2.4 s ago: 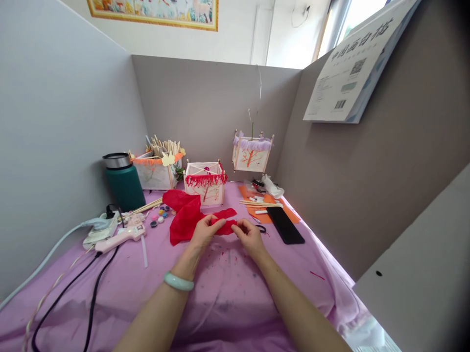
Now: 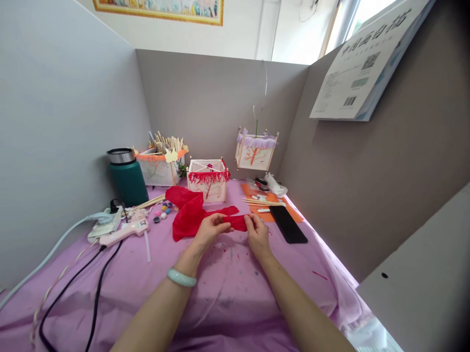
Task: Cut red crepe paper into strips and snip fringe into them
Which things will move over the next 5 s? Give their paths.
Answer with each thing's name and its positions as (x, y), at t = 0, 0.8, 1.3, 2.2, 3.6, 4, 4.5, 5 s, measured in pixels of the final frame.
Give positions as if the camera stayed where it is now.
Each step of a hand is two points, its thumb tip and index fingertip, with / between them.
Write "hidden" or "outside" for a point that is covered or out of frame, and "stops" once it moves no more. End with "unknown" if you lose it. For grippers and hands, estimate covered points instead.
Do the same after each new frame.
folded red crepe paper strip: (235, 223) (235, 225) (233, 232) (230, 223) (226, 221) (224, 219) (226, 217) (230, 222)
black-handled scissors: (264, 226) (264, 226) (264, 226) (264, 226) (246, 228) (250, 236) (247, 224) (242, 220)
left hand: (233, 224)/(228, 219) (231, 219)/(226, 223) (238, 231)/(235, 223) (229, 220)/(226, 221) (225, 217)/(223, 219) (222, 216)/(220, 217) (225, 215)/(222, 216) (230, 219)/(227, 221)
right hand: (247, 217)/(244, 221) (246, 217)/(243, 220) (236, 225)/(233, 226) (236, 222)/(237, 225) (247, 218)/(247, 220) (257, 241)/(255, 236) (250, 222)/(245, 216) (237, 226)/(239, 215)

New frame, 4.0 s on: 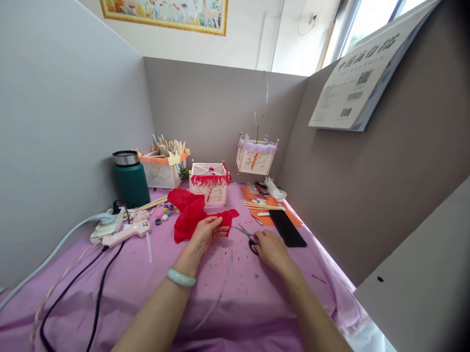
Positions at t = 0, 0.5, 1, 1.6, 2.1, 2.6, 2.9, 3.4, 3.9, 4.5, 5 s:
folded red crepe paper strip: (225, 222) (227, 220) (231, 226) (232, 229) (237, 227) (233, 221) (234, 222) (235, 224) (232, 227) (222, 221) (221, 223)
black-handled scissors: (250, 240) (248, 227) (243, 223) (246, 225) (254, 220) (252, 219) (254, 219) (254, 219) (251, 221) (250, 233) (245, 237)
left hand: (223, 219)/(221, 220) (226, 218)/(223, 219) (231, 223)/(228, 224) (235, 231)/(231, 228) (235, 232)/(230, 230) (229, 222)/(224, 220) (229, 221)/(222, 220) (229, 221)/(223, 218) (235, 225)/(230, 227) (224, 219)/(217, 226) (224, 220)/(219, 227)
right hand: (257, 245)/(255, 240) (251, 226)/(246, 220) (239, 230)/(240, 219) (239, 229)/(244, 220) (248, 223)/(252, 215) (246, 222)/(251, 215) (248, 220)/(252, 214) (247, 222)/(253, 215) (241, 224)/(248, 217) (244, 241)/(243, 227) (242, 248)/(239, 233)

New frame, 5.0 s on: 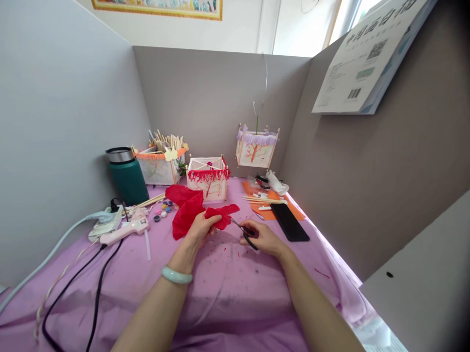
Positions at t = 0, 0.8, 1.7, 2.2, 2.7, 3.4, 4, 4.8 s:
folded red crepe paper strip: (220, 218) (220, 218) (221, 219) (221, 219) (221, 219) (227, 223) (232, 231) (231, 228)
left hand: (223, 215)/(217, 222) (223, 217)/(218, 223) (222, 217)/(218, 223) (223, 217)/(217, 222) (222, 217)/(218, 222) (232, 221)/(229, 224) (234, 224)/(234, 218) (233, 220)/(231, 225)
right hand: (242, 243)/(238, 228) (240, 242)/(239, 231) (240, 243)/(240, 232) (240, 242)/(241, 232) (241, 241)/(241, 233) (234, 228)/(239, 217) (237, 232)/(240, 222) (237, 227)/(242, 218)

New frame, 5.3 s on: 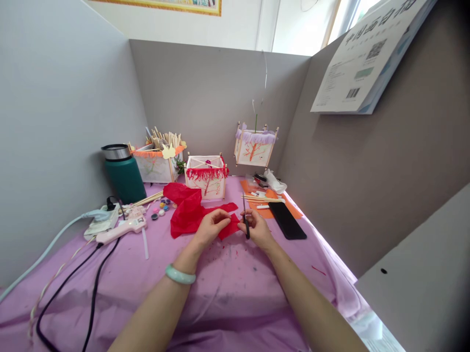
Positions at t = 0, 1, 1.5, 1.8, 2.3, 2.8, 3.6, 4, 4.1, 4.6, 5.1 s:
folded red crepe paper strip: (229, 228) (220, 220) (223, 221) (222, 226) (226, 224) (225, 225) (227, 222) (229, 222) (229, 222) (228, 221) (222, 216)
left hand: (232, 221)/(229, 219) (223, 214)/(221, 204) (226, 217)/(222, 204) (228, 219)/(224, 207) (228, 224)/(230, 225) (226, 220)/(227, 209) (231, 226)/(230, 215) (232, 219)/(231, 223) (232, 220)/(231, 223) (230, 218)/(228, 221) (223, 213)/(222, 216)
right hand: (238, 226)/(241, 216) (239, 239)/(240, 226) (229, 222)/(234, 213) (230, 223)/(234, 214) (233, 221)/(237, 213) (233, 224)/(236, 215) (237, 225)/(235, 216) (236, 223)/(237, 214) (236, 223)/(237, 214) (235, 221)/(239, 212) (235, 241)/(234, 223)

